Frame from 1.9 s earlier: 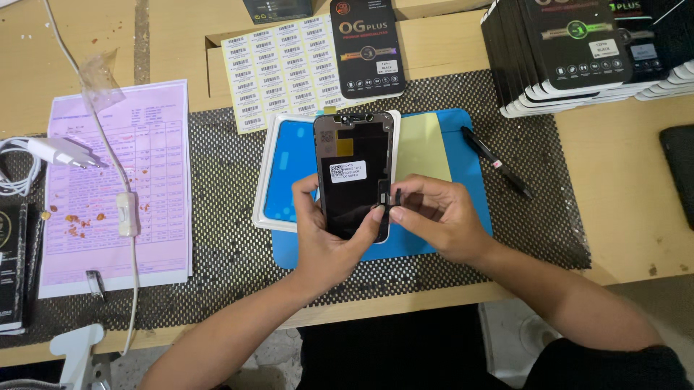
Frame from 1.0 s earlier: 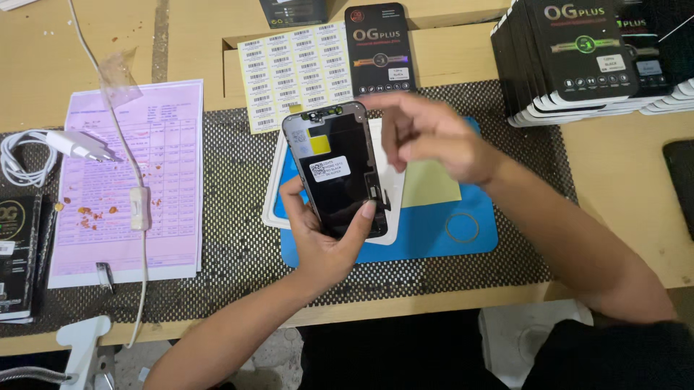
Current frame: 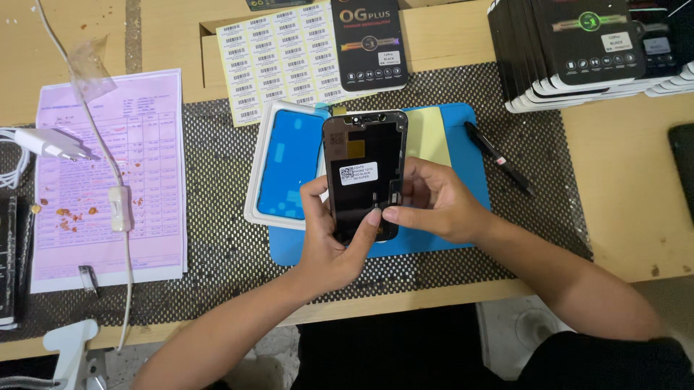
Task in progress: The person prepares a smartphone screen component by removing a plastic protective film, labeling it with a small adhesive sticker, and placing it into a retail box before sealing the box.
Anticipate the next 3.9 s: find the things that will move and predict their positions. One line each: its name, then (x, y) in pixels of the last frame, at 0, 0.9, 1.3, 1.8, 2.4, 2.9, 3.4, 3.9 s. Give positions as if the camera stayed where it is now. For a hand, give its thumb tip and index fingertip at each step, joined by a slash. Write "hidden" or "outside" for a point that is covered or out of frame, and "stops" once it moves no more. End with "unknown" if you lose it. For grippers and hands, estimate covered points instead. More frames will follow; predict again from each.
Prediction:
black smartphone screen assembly: (364, 177) (356, 168) (355, 177) (400, 211) (388, 144) (397, 155) (388, 137) (384, 137)
clear OG Plus protective film: hidden hidden hidden hidden (388, 144) (395, 157) (411, 200) (412, 217)
left hand: (370, 221)/(346, 185) (356, 212)/(338, 177) (378, 218)/(338, 178) (375, 230)/(391, 182) (364, 204)/(367, 177) (378, 220)/(375, 195) (367, 227)/(356, 179) (359, 230)/(353, 172)
right hand: (383, 220)/(381, 197) (392, 205)/(391, 194) (392, 216)/(384, 203) (421, 171)/(430, 157) (465, 126)/(462, 112) (439, 158)/(444, 163) (502, 194)/(498, 181) (512, 191)/(501, 182)

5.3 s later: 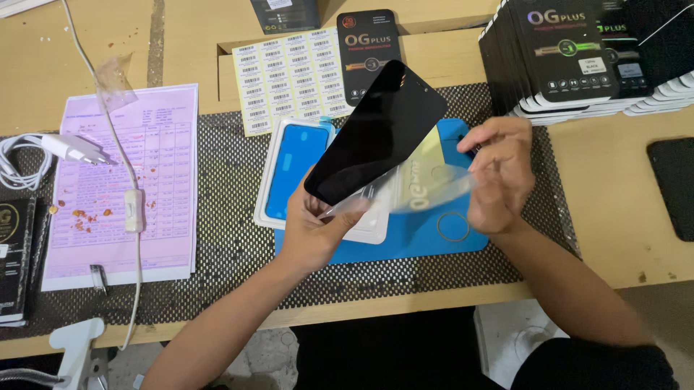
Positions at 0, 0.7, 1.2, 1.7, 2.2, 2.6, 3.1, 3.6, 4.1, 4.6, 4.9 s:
black smartphone screen assembly: (376, 136) (399, 190) (393, 188) (385, 194) (399, 176) (385, 151) (376, 129) (380, 133) (377, 133) (388, 150) (375, 137)
clear OG Plus protective film: (412, 188) (398, 180) (391, 186) (383, 194) (401, 174) (397, 171) (413, 187) (404, 205) (415, 173) (395, 155) (375, 137)
left hand: (366, 208)/(349, 163) (358, 186)/(382, 209) (336, 178)/(368, 193) (326, 171)/(355, 193) (353, 182)/(383, 203) (354, 184)/(370, 177) (358, 207)/(350, 165) (359, 210)/(350, 185) (362, 197)/(355, 160) (371, 206)/(367, 170) (361, 194)/(358, 170)
right hand: (481, 179)/(481, 182) (469, 148)/(469, 158) (470, 170)/(473, 178) (457, 194)/(462, 193) (478, 154)/(481, 162) (476, 159)/(479, 164) (479, 154)/(478, 154) (477, 185)/(473, 178) (476, 162)/(476, 165) (474, 139)/(478, 151) (473, 143)/(466, 133)

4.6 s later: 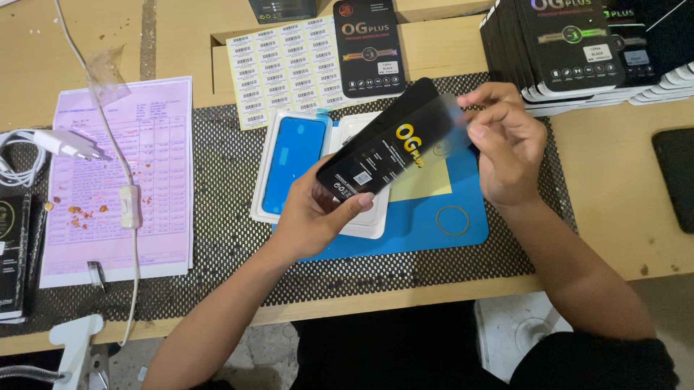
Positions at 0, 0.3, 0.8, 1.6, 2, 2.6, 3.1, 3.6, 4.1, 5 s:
black smartphone screen assembly: (385, 143) (372, 130) (377, 138) (383, 138) (404, 142) (391, 163) (372, 192) (364, 206) (364, 219) (366, 207)
clear OG Plus protective film: (393, 148) (372, 130) (377, 138) (383, 138) (404, 142) (391, 163) (372, 192) (364, 206) (364, 219) (366, 207)
left hand: (369, 201)/(364, 165) (357, 189)/(354, 164) (357, 185)/(362, 176) (368, 195)/(371, 176) (364, 198)/(348, 160) (363, 191)/(377, 202) (356, 196)/(367, 195) (344, 185)/(358, 185) (334, 183)/(358, 197) (331, 177)/(355, 174)
right hand: (473, 131)/(477, 143) (473, 135)/(466, 125) (386, 195)/(367, 190) (409, 170)/(397, 156) (419, 172)/(407, 160) (410, 184)/(402, 181) (393, 206)/(389, 212) (381, 219)/(387, 232) (383, 229)/(383, 235) (393, 211)/(381, 191)

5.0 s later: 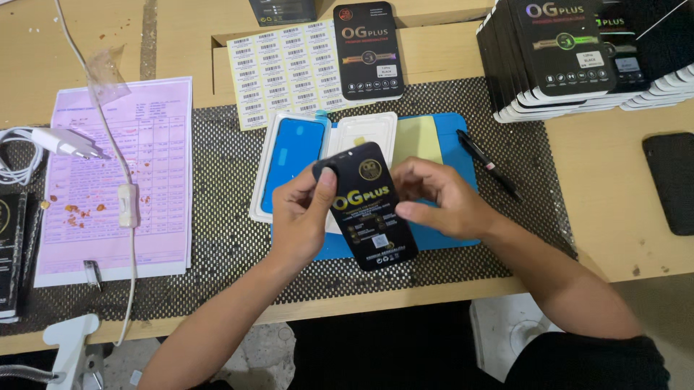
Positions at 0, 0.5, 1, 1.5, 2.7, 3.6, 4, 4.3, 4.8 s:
black smartphone screen assembly: (365, 206) (368, 176) (345, 170) (343, 174) (345, 177) stops
left hand: (331, 175)/(354, 173) (393, 247)/(371, 170) (321, 191)/(332, 156) (357, 203)/(332, 154) (384, 222)/(341, 160) (371, 215)/(331, 159) stops
right hand: (392, 210)/(380, 191) (372, 224)/(375, 210) (402, 196)/(393, 166) (382, 212)/(388, 179) (394, 217)/(396, 206) (394, 214)/(398, 209) (396, 208)/(400, 209) (395, 210)/(399, 209) (395, 214)/(388, 197)

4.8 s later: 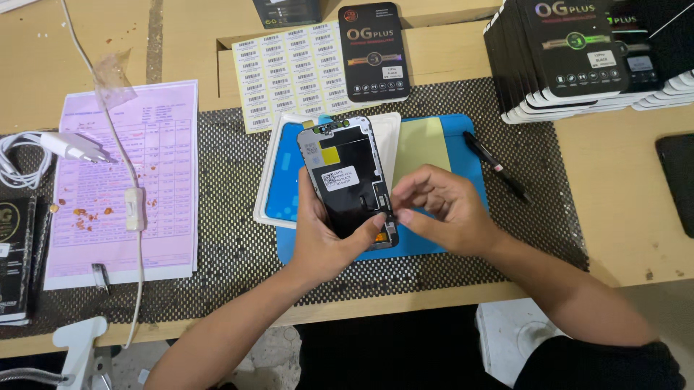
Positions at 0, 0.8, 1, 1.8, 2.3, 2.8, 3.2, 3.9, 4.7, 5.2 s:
black smartphone screen assembly: (348, 184) (355, 184) (354, 183) (352, 184) (342, 181) (279, 160) (259, 160) (211, 143) (219, 140) (229, 140)
white clamshell tray with blue insert: (296, 171) (296, 171) (296, 171) (296, 171) (296, 171) (296, 171) (330, 177) (439, 151) stops
left hand: (379, 222)/(341, 166) (376, 223)/(343, 165) (375, 221)/(343, 165) (371, 218)/(345, 163) (375, 211)/(333, 164) (273, 181)/(245, 144) (228, 176)/(196, 137) (188, 170)/(169, 130) (189, 164)/(174, 127) (200, 163)/(194, 125)
right hand: (402, 218)/(395, 201) (398, 224)/(400, 193) (397, 223)/(401, 192) (400, 214)/(393, 187) (396, 216)/(387, 187) (423, 162)/(424, 150) (388, 191)/(395, 208) (516, 144)/(540, 181) (332, 165)/(334, 157) (329, 164)/(332, 157)

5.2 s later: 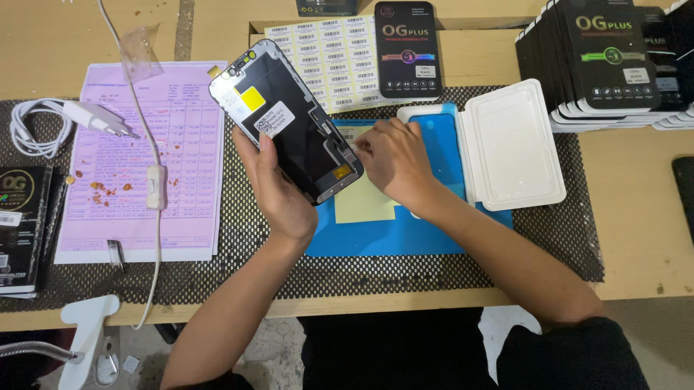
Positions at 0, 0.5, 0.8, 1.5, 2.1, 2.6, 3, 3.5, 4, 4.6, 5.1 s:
black smartphone screen assembly: (286, 121) (291, 123) (291, 122) (297, 123) (300, 124) (304, 125) (302, 125) (300, 124) (298, 124) (407, 164) (415, 169)
small white barcode sticker: hidden hidden hidden (349, 136) (353, 141) (354, 142) (354, 142) (362, 135) (371, 127) (439, 185) (419, 183)
left hand: (259, 142)/(252, 104) (266, 142)/(258, 103) (264, 142)/(260, 106) (271, 140)/(257, 106) (275, 140)/(266, 103) (276, 141)/(278, 114) (277, 141)/(279, 116) (274, 141)/(276, 115) (275, 139)/(264, 104) (387, 180)/(405, 158) (400, 183)/(414, 159)
right hand: (360, 158)/(362, 151) (356, 159)/(365, 151) (358, 160)/(365, 150) (359, 160)/(365, 150) (357, 160)/(362, 156) (357, 156)/(363, 153) (356, 162)/(364, 148) (359, 148)/(363, 151) (387, 122)/(377, 128) (438, 190)/(439, 187) (422, 189)/(424, 188)

